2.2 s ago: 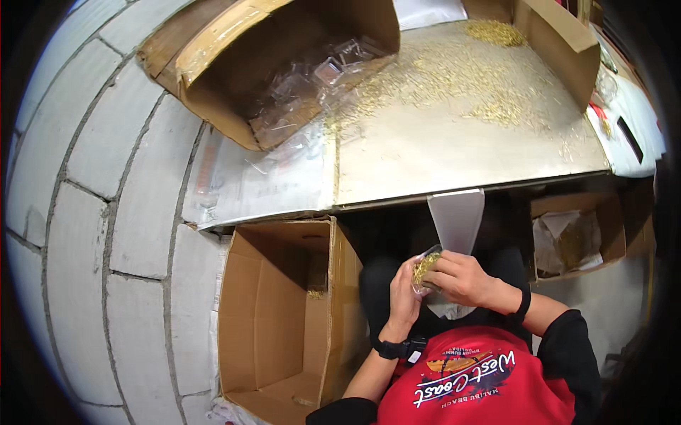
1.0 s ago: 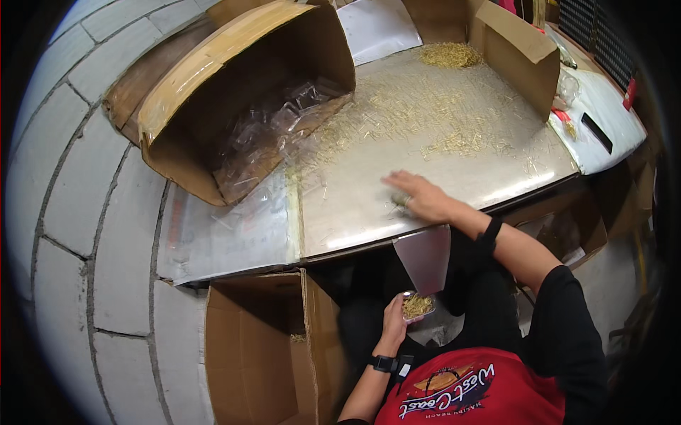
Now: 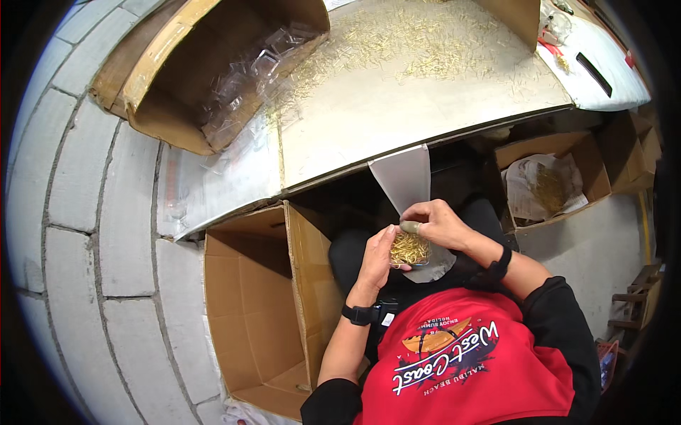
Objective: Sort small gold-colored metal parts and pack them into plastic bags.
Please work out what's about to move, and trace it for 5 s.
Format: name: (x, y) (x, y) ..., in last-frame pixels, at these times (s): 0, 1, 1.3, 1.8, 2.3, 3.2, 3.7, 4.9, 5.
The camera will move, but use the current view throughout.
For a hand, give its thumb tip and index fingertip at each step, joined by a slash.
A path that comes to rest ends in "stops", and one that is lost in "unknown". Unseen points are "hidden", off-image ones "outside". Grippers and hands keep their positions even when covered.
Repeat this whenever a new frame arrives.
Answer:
clear plastic box for gold pins: (409, 249) (391, 227) (395, 226) (396, 231) (389, 235) (344, 232) (239, 279) (304, 289) (304, 289)
left hand: (393, 228)/(408, 231) (363, 226)/(378, 214) (368, 226)/(380, 212) (372, 226)/(386, 214) (369, 220)/(387, 211) (313, 224)/(327, 217) (214, 284)/(226, 274) (321, 303)/(322, 302) (318, 317)/(318, 315)
right hand: (409, 224)/(405, 223) (419, 234)/(413, 222) (411, 252)/(400, 240) (416, 240)/(409, 229) (404, 241)/(390, 215) (367, 238)/(345, 205) (415, 211)/(378, 192) (411, 237)/(392, 230) (408, 237)/(392, 230)

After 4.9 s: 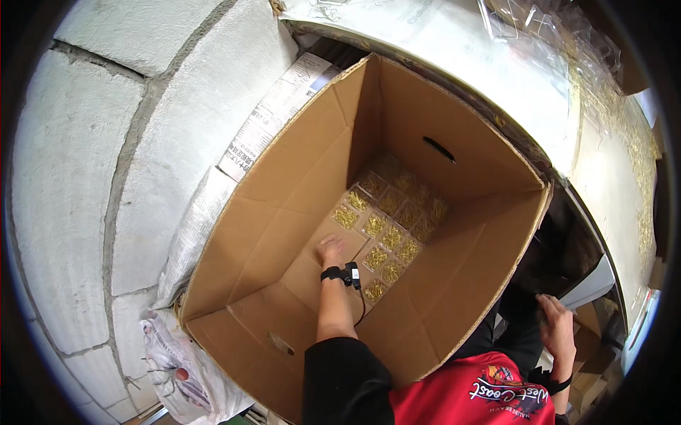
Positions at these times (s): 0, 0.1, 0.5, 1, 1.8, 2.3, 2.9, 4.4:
clear plastic box for gold pins: hidden hidden hidden hidden (563, 78) (590, 152) (516, 305) (510, 294)
left hand: (335, 237)/(336, 235) (319, 247)/(319, 244) (336, 239)/(335, 243) (319, 243)/(317, 243) (560, 88)/(546, 74) (587, 154)/(584, 146) (527, 285)/(526, 279) (518, 278)/(519, 275)
right hand: (545, 318)/(541, 298) (542, 315)/(540, 297) (535, 319)/(533, 300) (541, 322)/(544, 304) (622, 231)/(626, 212) (617, 210)/(625, 202) (594, 239)/(605, 221) (603, 229)/(608, 208)

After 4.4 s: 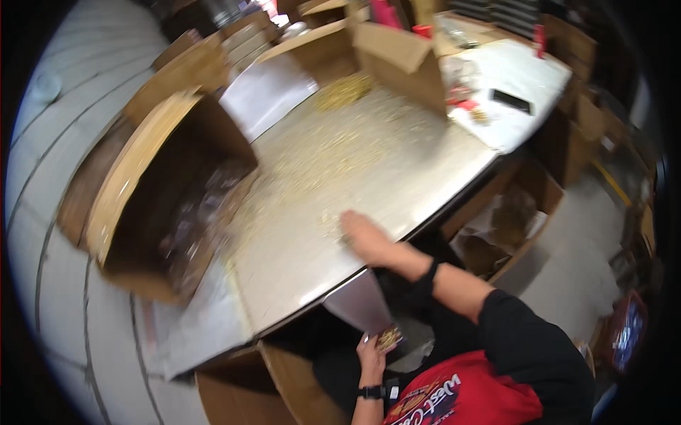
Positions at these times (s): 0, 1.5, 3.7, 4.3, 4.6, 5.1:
clear plastic box for gold pins: (387, 340) (392, 332) (376, 355) stops
left hand: (374, 332)/(378, 326) (366, 324)/(379, 316) (350, 340)/(365, 331) (358, 335)/(363, 327) (362, 337)/(372, 324) (358, 340)/(365, 327)
right hand: (354, 239)/(344, 220) (390, 320)/(362, 315) (378, 361)/(358, 342) (379, 353)/(363, 331) (379, 347)/(362, 331) (379, 357)/(365, 334)

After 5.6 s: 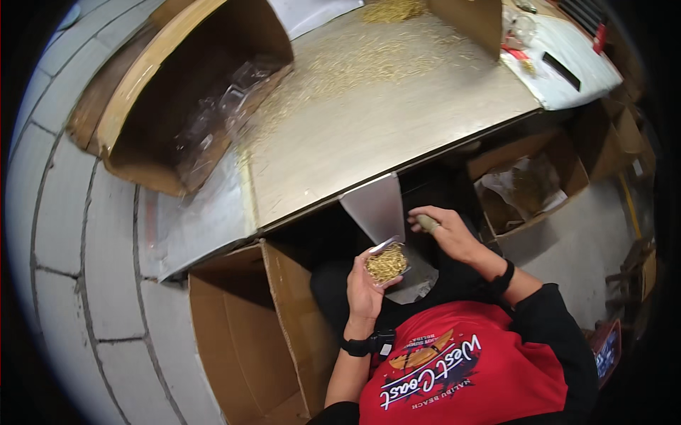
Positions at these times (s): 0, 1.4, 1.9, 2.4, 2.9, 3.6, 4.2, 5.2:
clear plastic box for gold pins: (386, 262) (391, 265) (396, 272) (397, 267) (379, 262) (394, 263) (200, 325) (304, 337)
left hand: (361, 258)/(378, 247) (360, 257)/(381, 250) (365, 257)/(388, 254) (368, 256)/(389, 250) (347, 253)/(368, 240) (361, 255)/(380, 244) (192, 323)/(202, 311) (333, 335)/(327, 329)
right hand: (420, 224)/(411, 214) (409, 227)/(399, 231) (396, 253)/(390, 249) (406, 246)/(398, 240) (387, 281)/(376, 239) (402, 275)/(387, 228) (412, 242)/(397, 222) (383, 256)/(361, 243)

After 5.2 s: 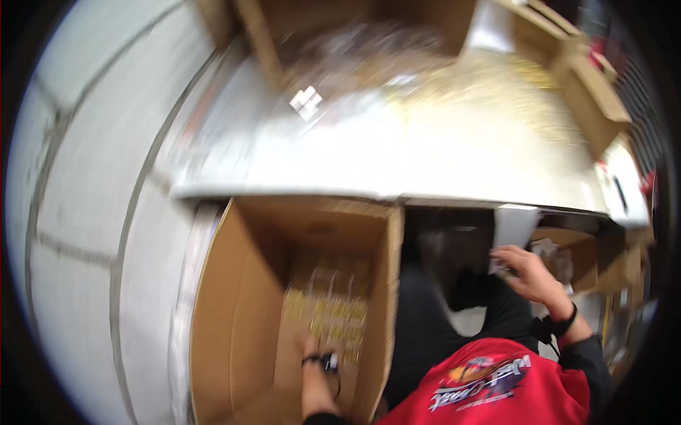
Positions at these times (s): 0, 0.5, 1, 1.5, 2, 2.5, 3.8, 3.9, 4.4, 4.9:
clear plastic box for gold pins: hidden hidden hidden hidden (357, 99) (460, 231) (485, 282) (483, 286) (467, 298) (466, 295)
left hand: (329, 332)/(323, 322) (277, 210)/(279, 209) (323, 94)/(308, 90) (332, 108)/(331, 96) (354, 99)/(344, 101) (459, 239)/(448, 215) (468, 265)/(477, 272) (466, 265)/(475, 272) (464, 285)/(464, 285) (467, 283)/(465, 280)
right hand: (511, 274)/(501, 254) (501, 101)/(513, 97) (525, 161)/(522, 139) (515, 167)/(518, 144) (533, 173)/(531, 153) (526, 164)/(519, 150) (498, 282)/(493, 269) (495, 284)/(491, 273) (541, 142)/(538, 130) (531, 186)/(530, 163)

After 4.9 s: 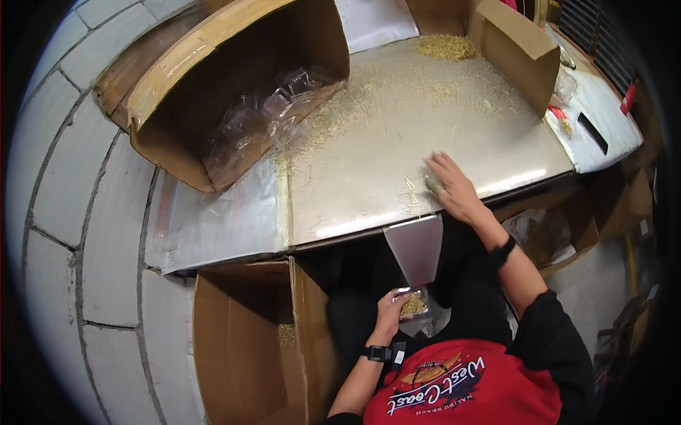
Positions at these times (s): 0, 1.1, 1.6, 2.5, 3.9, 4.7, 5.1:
clear plastic box for gold pins: (412, 304) (402, 311) (420, 303) hidden (381, 296) (328, 377) (338, 380)
left hand: (408, 293)/(409, 290) (394, 292)/(406, 290) (409, 289)/(418, 287) (419, 274)/(425, 265) (350, 284)/(372, 282) (312, 377)/(316, 374) (339, 360)/(344, 359)
right hand: (429, 188)/(422, 165) (421, 319)/(410, 298) (439, 284)/(434, 277) (410, 304)/(412, 271) (419, 304)/(409, 264) (413, 249)/(407, 219) (400, 277)/(377, 255)

